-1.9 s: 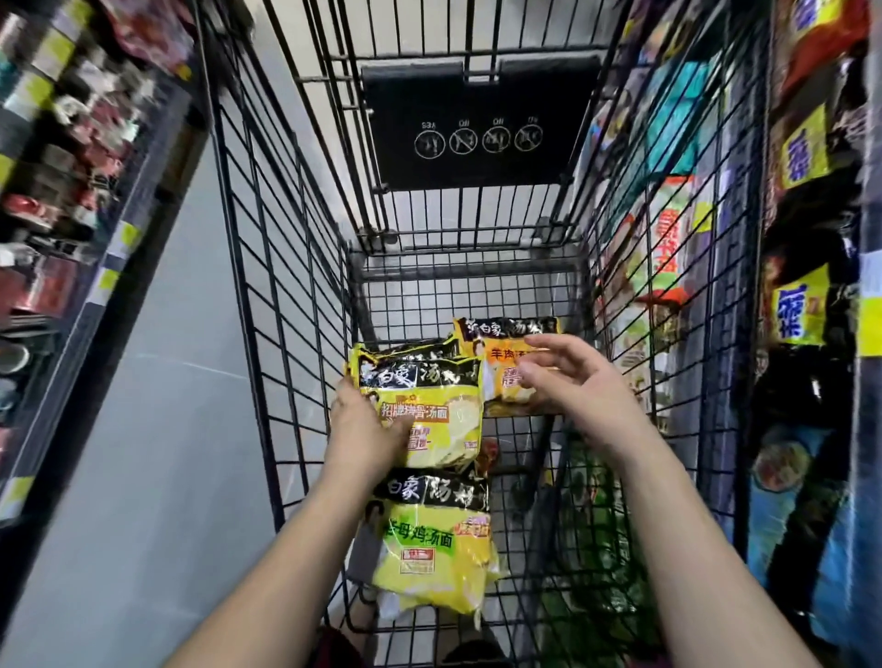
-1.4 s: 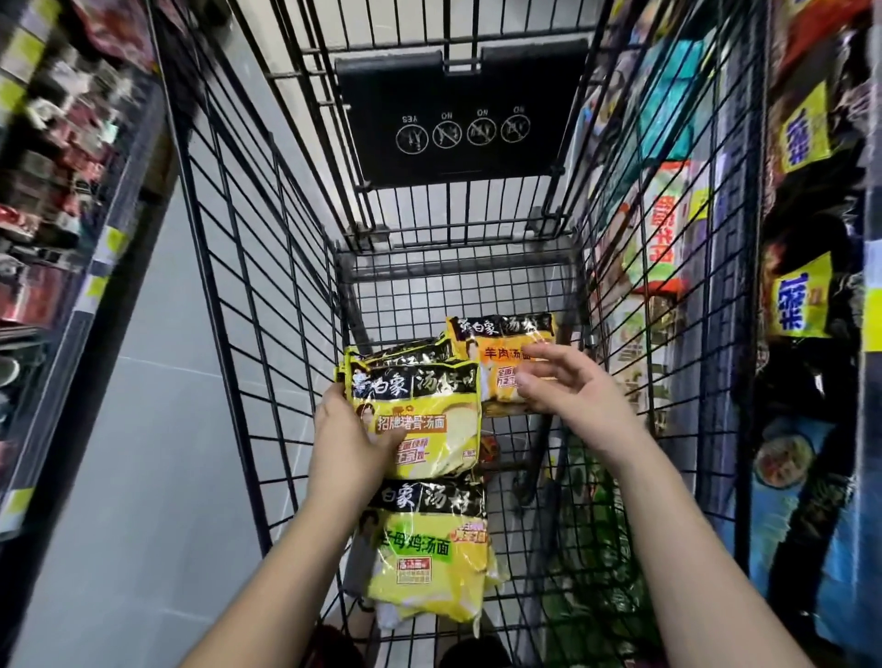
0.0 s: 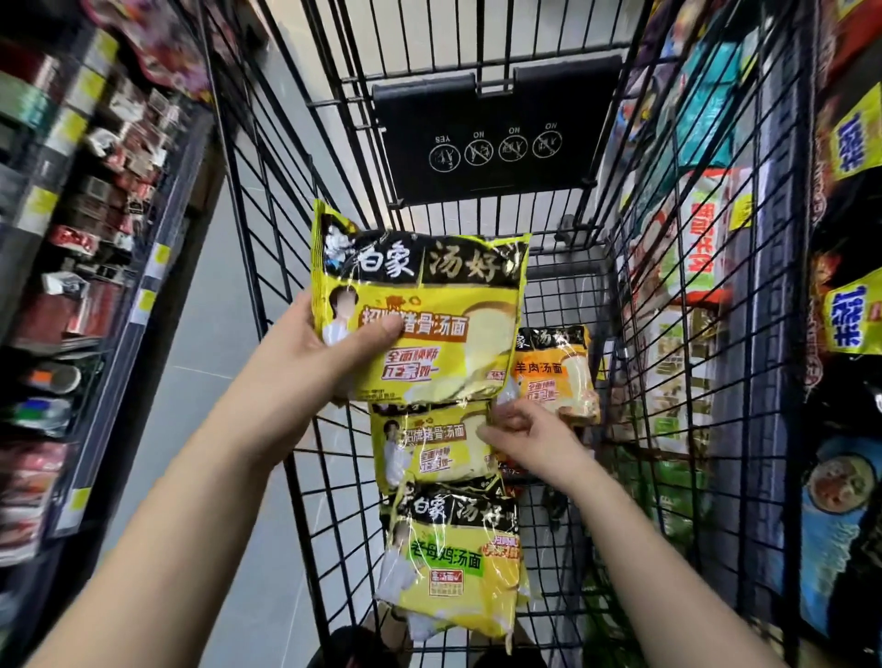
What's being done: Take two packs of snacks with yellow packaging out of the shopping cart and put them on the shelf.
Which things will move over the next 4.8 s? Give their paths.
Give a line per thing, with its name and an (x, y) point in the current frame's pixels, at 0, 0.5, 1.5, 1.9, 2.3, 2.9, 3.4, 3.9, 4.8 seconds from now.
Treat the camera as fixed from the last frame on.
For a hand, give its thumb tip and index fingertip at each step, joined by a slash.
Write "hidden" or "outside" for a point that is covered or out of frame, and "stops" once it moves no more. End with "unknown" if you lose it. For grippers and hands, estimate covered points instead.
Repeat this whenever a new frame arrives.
left hand: (403, 326)/(390, 305) (381, 331)/(376, 307) unknown
right hand: (477, 429)/(491, 414) (431, 435)/(475, 408) outside unknown

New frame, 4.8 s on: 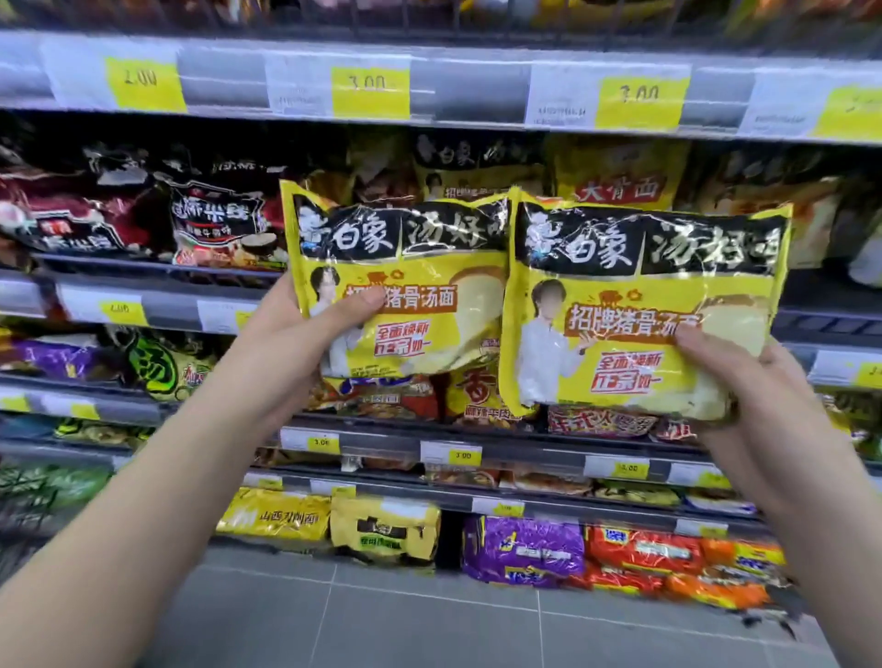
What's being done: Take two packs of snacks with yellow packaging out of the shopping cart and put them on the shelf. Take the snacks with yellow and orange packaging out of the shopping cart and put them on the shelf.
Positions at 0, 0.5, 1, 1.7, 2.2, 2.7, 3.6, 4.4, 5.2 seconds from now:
yellow pork-bone noodle packet: (400, 287) (426, 220) (466, 173) (467, 190) hidden hidden hidden hidden hidden
yellow pork-bone noodle packet: (645, 310) (621, 290) (625, 293) (605, 277) (496, 195) (473, 208) (441, 195) hidden hidden
left hand: (377, 298)/(364, 275) (407, 224)/(410, 229) (463, 179)/(416, 176) (457, 201)/(387, 170) (436, 199)/(432, 195) (426, 226)/(405, 198) (328, 235)/(320, 187) unknown
right hand: (682, 339)/(670, 315) (652, 313)/(645, 293) (656, 316)/(643, 298) (640, 299)/(626, 275) (524, 199)/(542, 202) (495, 210)/(528, 209) (429, 250)/(444, 225) unknown

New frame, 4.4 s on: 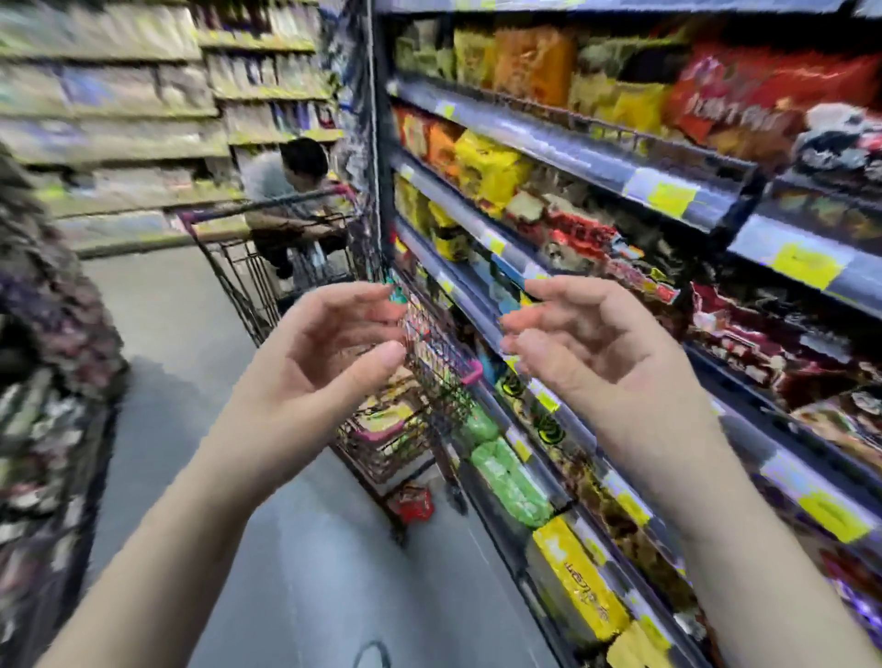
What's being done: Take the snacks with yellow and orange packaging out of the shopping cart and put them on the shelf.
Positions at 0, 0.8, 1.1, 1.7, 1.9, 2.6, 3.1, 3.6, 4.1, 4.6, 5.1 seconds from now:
yellow pork-bone noodle packet: hidden (351, 404) (351, 404) (351, 404) (351, 404) (346, 404) (349, 404) (353, 398) (334, 353) (329, 340) (324, 327)
left hand: (406, 341)/(389, 294) (291, 247)/(283, 241) (321, 250)/(308, 250) (333, 309)/(318, 320) (339, 335)/(321, 350) (351, 396)/(322, 413) (355, 400)/(322, 413) (352, 385)/(337, 402) (330, 346)/(323, 347) (323, 330)/(318, 336) (316, 317)/(312, 323)
right hand: (525, 342)/(533, 292) (339, 226)/(340, 216) (354, 226)/(352, 220) (367, 286)/(363, 284) (370, 310)/(367, 306) (381, 340)/(382, 339) (386, 348)/(389, 345) (387, 348)/(394, 346) (381, 361)/(398, 360) (381, 365)/(398, 360) (376, 350)/(386, 349)

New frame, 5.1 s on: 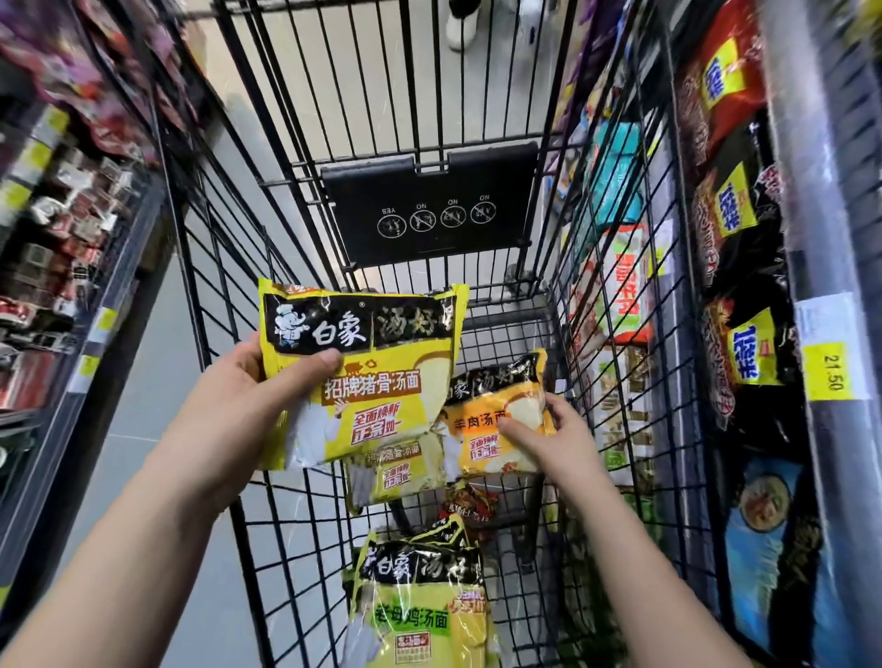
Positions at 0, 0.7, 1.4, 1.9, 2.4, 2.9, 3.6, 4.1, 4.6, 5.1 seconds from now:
orange mutton noodle packet: (493, 417) outside hidden hidden hidden hidden hidden hidden hidden hidden

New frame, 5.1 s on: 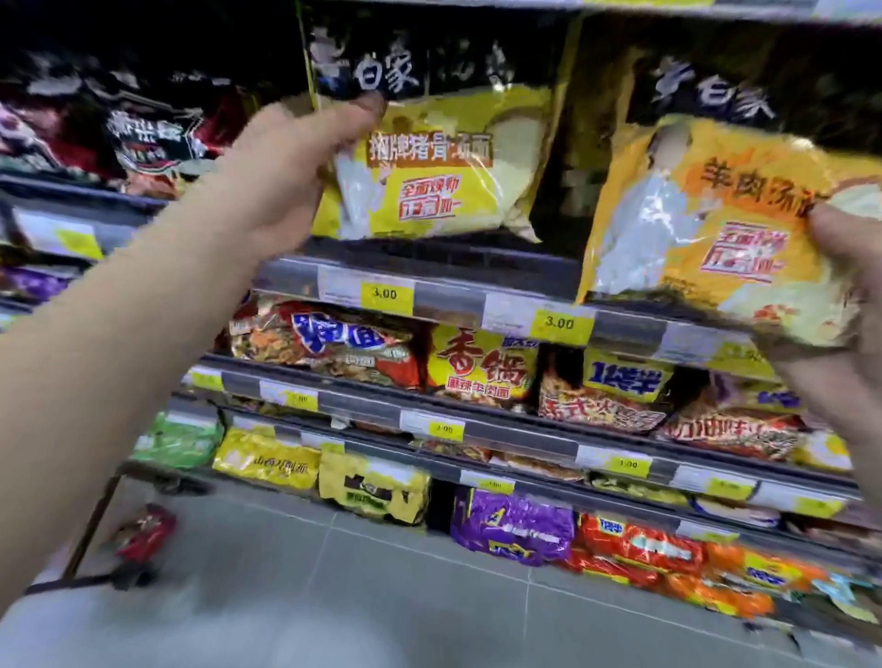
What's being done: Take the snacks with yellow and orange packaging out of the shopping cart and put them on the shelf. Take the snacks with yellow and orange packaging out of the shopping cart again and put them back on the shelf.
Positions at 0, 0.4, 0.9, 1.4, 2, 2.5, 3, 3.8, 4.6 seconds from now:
orange mutton noodle packet: hidden hidden hidden outside outside (872, 175) (874, 173) hidden hidden

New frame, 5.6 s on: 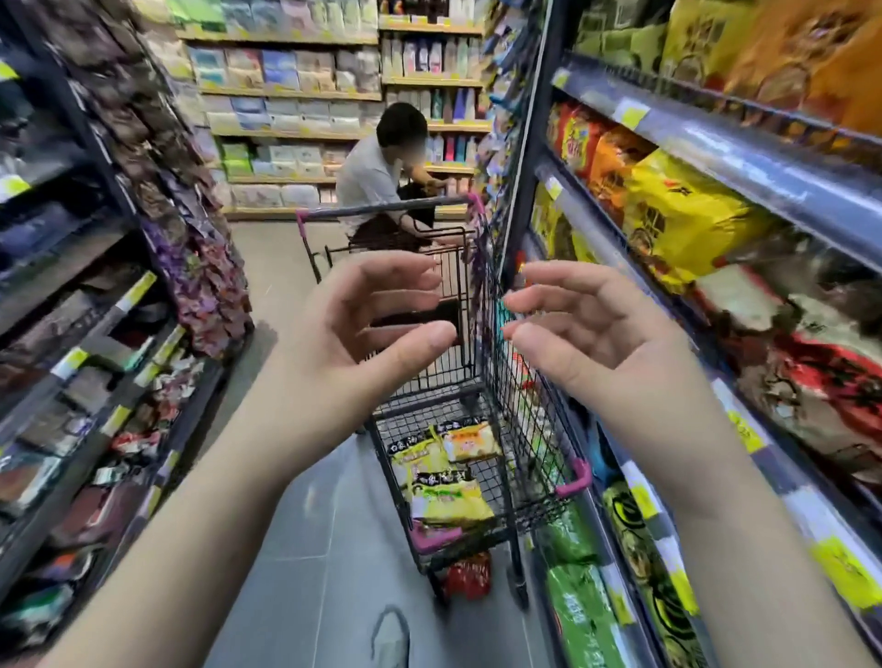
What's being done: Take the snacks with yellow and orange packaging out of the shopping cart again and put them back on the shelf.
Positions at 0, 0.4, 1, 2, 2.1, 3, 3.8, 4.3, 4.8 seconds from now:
yellow pork-bone noodle packet: (418, 457) (418, 457) (418, 457) (415, 451) (414, 452) (424, 456) (418, 379) (414, 371) (400, 306)
orange mutton noodle packet: (469, 439) (469, 439) (469, 439) (469, 439) (469, 439) (472, 438) (477, 442) (476, 437) (486, 337)
left hand: (443, 329)/(428, 268) (411, 251)/(403, 230) (419, 324)/(406, 317) (421, 446)/(385, 454) (422, 448)/(386, 456) (433, 448)/(396, 465) (420, 376)/(411, 381) (413, 369)/(409, 375) (400, 296)/(389, 316)
right hand: (524, 333)/(528, 270) (451, 249)/(458, 226) (462, 310)/(463, 297) (467, 403)/(470, 397) (470, 406)/(475, 400) (478, 424)/(495, 420) (469, 431)/(496, 426) (470, 424)/(493, 422) (490, 330)/(495, 330)

